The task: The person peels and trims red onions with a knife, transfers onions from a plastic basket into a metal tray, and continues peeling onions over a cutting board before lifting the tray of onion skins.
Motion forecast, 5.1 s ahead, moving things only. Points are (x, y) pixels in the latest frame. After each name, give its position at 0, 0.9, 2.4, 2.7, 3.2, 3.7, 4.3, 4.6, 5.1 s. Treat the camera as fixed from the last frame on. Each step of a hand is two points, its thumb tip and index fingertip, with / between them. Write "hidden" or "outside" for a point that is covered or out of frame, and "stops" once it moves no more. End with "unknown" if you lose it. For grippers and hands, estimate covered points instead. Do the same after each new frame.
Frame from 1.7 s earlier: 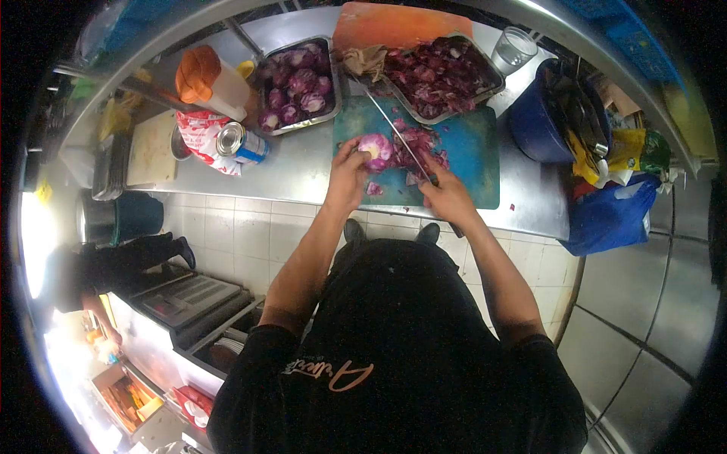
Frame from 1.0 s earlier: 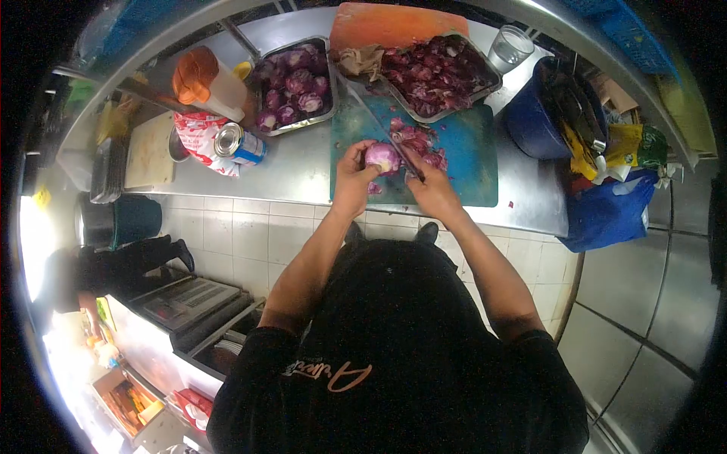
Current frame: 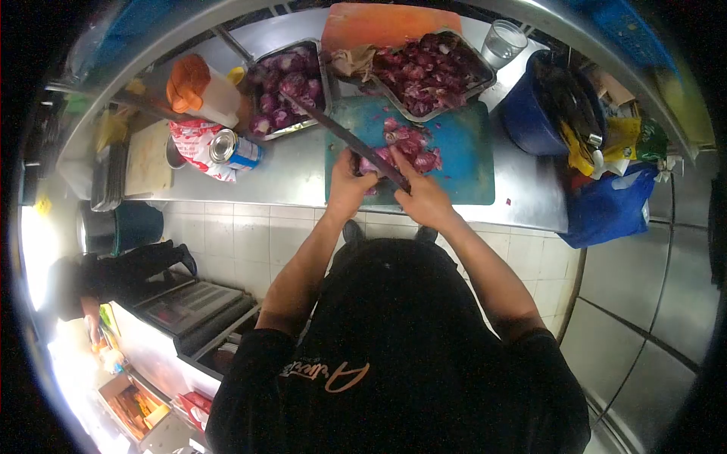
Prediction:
large kitchen knife: (363, 151) (359, 147) (361, 146) (380, 145) (402, 141) (446, 149) (438, 117) (416, 114) (441, 124)
large peeled red onion: (371, 165) (369, 163) (369, 158) (372, 162) (373, 156) (394, 98) (403, 162) (389, 164) (308, 104)
left hand: (378, 173)/(372, 150) (372, 171)/(367, 147) (354, 156)/(365, 145) (357, 160)/(369, 150) (361, 153)/(368, 142) (387, 99)/(386, 81) (400, 172)/(406, 141) (386, 179)/(388, 148) (313, 119)/(300, 97)
right hand: (401, 188)/(396, 150) (397, 189)/(389, 144) (398, 189)/(391, 147) (402, 182)/(394, 147) (414, 178)/(410, 151) (451, 178)/(454, 168) (421, 150)/(442, 117) (410, 165)/(421, 126) (443, 166)/(452, 130)

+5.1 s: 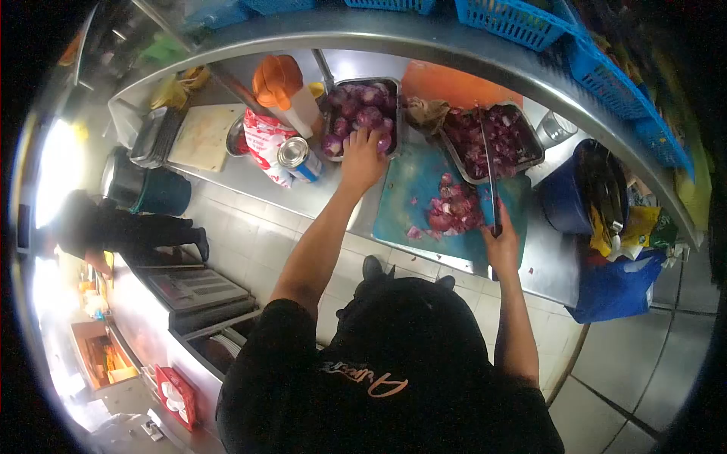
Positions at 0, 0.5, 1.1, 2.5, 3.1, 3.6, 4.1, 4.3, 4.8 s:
large kitchen knife: (493, 191) (505, 217) (424, 254) (434, 224) (447, 233) (444, 228) (442, 232) (444, 235) (446, 228)
left hand: (384, 156)/(379, 132) (370, 137)/(359, 116) (364, 109)/(351, 92) (419, 221)/(415, 199) (420, 222)/(419, 199) (428, 221)/(424, 198) (428, 223)/(422, 197) (429, 223)/(423, 196) (416, 214)/(406, 189)
right hand: (487, 228)/(501, 198) (497, 255)/(509, 233) (452, 280)/(450, 267) (447, 265)/(452, 253) (447, 255)/(449, 250) (454, 266)/(461, 260) (448, 267)/(454, 256) (449, 268)/(455, 259) (451, 257)/(456, 246)

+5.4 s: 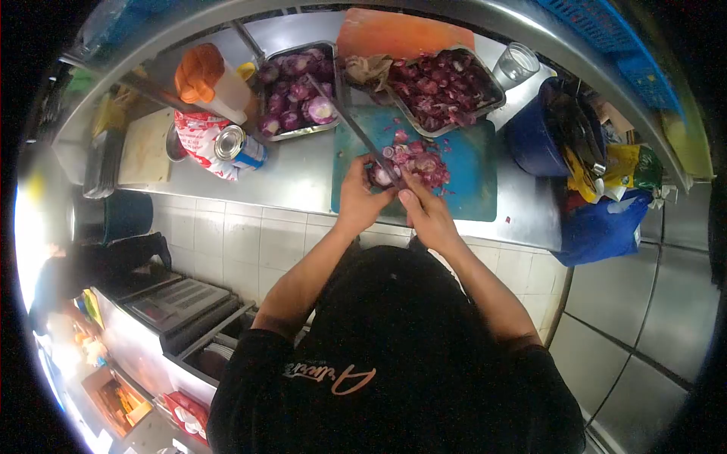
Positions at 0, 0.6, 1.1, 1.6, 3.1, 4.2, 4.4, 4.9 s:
large kitchen knife: (377, 155) (399, 152) (375, 159) (383, 156) (373, 175) (380, 167) (395, 171) (381, 169)
small red onion: (382, 174) (379, 170) (379, 182) (384, 180) (370, 181) (379, 183) (383, 182) (381, 190)
left hand: (396, 188)/(379, 160) (371, 172)/(379, 154) (371, 167)/(391, 158) (378, 171)/(396, 161) (387, 184)/(383, 160) (376, 174)/(381, 165) (377, 178)/(383, 170) (371, 171)/(387, 170)
right hand: (402, 194)/(407, 174) (414, 179)/(424, 160) (397, 197)/(408, 160) (405, 197)/(409, 166) (399, 200)/(406, 171) (399, 195)/(401, 175) (404, 189)/(402, 177) (401, 200)/(406, 170)

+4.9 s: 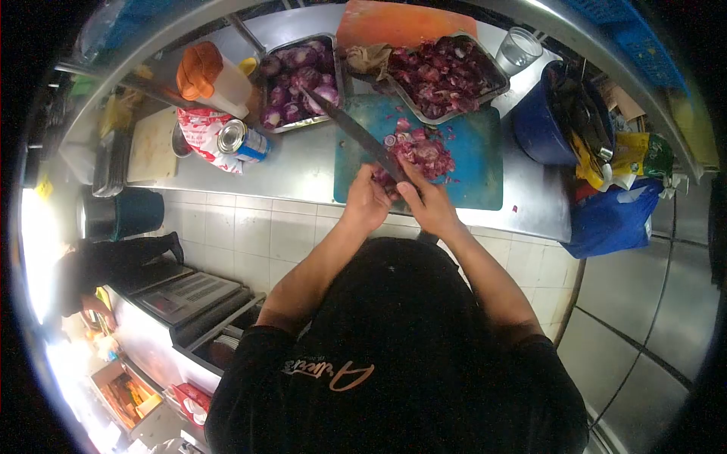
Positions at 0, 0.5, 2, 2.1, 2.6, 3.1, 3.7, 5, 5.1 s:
large kitchen knife: (381, 157) (374, 160) (402, 158) (405, 156) (401, 163) (405, 154) (378, 163) (397, 152) (390, 161)
left hand: (371, 160)/(388, 158) (366, 155)/(384, 150) (387, 171)/(391, 157) (384, 172)/(387, 159) (388, 172)/(388, 163) (383, 168)/(389, 163) stops
right hand: (401, 188)/(406, 157) (402, 193)/(409, 154) (415, 180)/(418, 158) (418, 182)/(421, 161) (412, 183)/(415, 161) (417, 181)/(418, 160) (405, 189)/(404, 168) (415, 178)/(423, 157) (408, 188)/(419, 155)

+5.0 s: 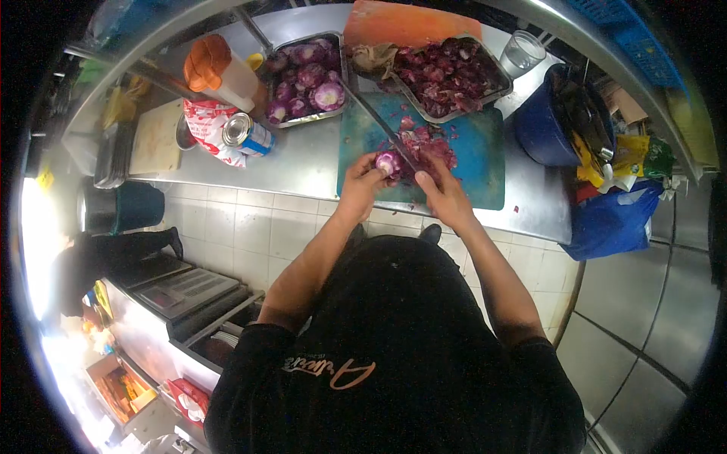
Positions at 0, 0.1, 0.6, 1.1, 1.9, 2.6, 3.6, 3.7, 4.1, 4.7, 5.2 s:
large kitchen knife: (401, 149) (394, 156) (402, 154) (410, 161) (390, 176) (399, 167) (402, 160) (402, 161) (419, 155) (481, 156) (460, 200)
small red onion: (389, 165) (386, 165) (389, 166) (381, 165) (379, 176) (387, 172) (374, 163) (372, 162) (297, 88) hidden hidden
pile of red onion skins: (426, 148) (426, 148) (426, 148) (426, 148) (426, 148) (426, 148) (426, 148) (426, 148) (426, 148) (426, 148) (455, 152)
left hand: (385, 166)/(387, 155) (384, 163)/(389, 154) (389, 171)/(386, 156) (384, 175)/(375, 151) (386, 176)/(381, 158) (385, 177)/(386, 157) (379, 177)/(369, 150) (379, 173)/(369, 147) (309, 92)/(290, 76) (420, 162)/(403, 117) (466, 171)/(457, 137)
right hand: (419, 175)/(427, 155) (412, 184)/(423, 152) (413, 176)/(416, 157) (417, 178)/(420, 163) (404, 200)/(411, 179) (406, 180)/(412, 165) (409, 175)/(408, 171) (408, 179)/(410, 168) (421, 180)/(433, 165) (487, 174)/(477, 184) (467, 210)/(458, 220)

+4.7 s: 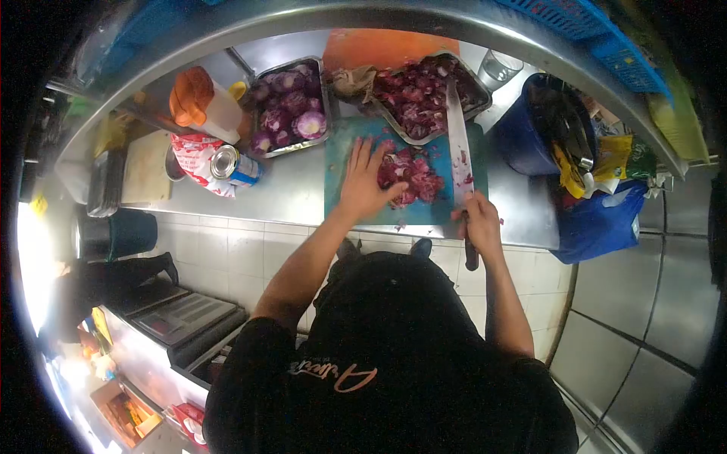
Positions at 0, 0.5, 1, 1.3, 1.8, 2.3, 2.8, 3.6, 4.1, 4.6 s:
large kitchen knife: (462, 176) (444, 219) (463, 217) (474, 201) (460, 208) (485, 231) (454, 232) (436, 225) (404, 214) (489, 192)
pile of red onion skins: (411, 177) (436, 174) (474, 168) (444, 90) hidden hidden hidden hidden hidden hidden
small bunch of onion scraps: hidden hidden hidden (422, 179) (422, 179) (422, 179) (422, 179) (415, 183) (381, 159) hidden
left hand: (403, 186)/(384, 143) (449, 190)/(438, 157) (478, 176)/(482, 162) (455, 94)/(452, 76) (390, 101)/(388, 90) (404, 232)/(402, 186) (379, 122)/(362, 107) (407, 178)/(398, 154) (394, 171)/(386, 142) (442, 83)/(443, 69)
right hand: (469, 193)/(460, 203) (452, 228)/(443, 238) (469, 233)/(458, 239) (479, 217)/(473, 228) (475, 233)/(478, 230) (492, 258)/(490, 265) (461, 251)/(454, 263) (442, 239)/(433, 249) (403, 223)/(400, 232) (490, 213)/(491, 213)

